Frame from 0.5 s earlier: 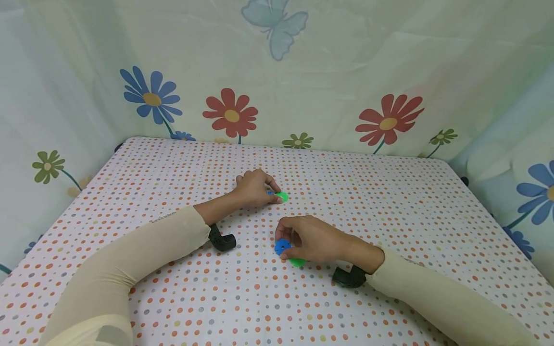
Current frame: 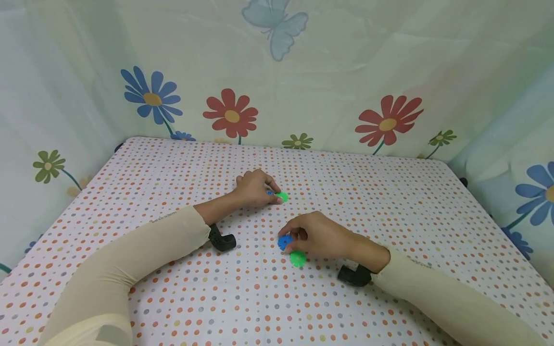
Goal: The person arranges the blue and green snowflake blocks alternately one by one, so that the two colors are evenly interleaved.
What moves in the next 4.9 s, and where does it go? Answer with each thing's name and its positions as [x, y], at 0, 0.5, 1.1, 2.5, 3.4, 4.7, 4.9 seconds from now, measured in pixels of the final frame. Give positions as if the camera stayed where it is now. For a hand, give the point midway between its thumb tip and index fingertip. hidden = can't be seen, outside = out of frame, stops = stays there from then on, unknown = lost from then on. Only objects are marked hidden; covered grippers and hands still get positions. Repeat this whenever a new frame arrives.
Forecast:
blue snowflake block: [285, 242] [291, 227] [298, 202] [294, 193] stops
right hand: [293, 245] [300, 229] [308, 200] stops

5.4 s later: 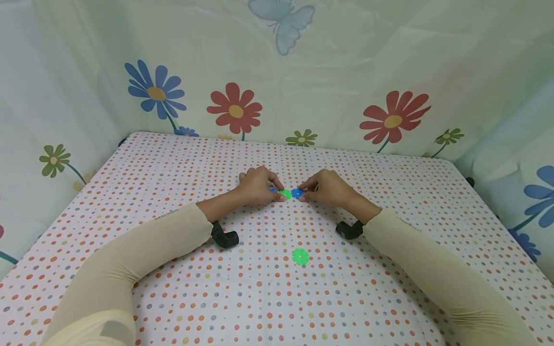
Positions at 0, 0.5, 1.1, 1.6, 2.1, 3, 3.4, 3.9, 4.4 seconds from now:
green snowflake block: [300, 257] [300, 257] [300, 257] [299, 257] [299, 257] [297, 269] [295, 269] [306, 238] [316, 199]
left hand: [296, 195] [296, 195] [307, 193] stops
right hand: [312, 193] [311, 214] [308, 260] [310, 259] [311, 260] [308, 271] [306, 273] [317, 238] [328, 199]

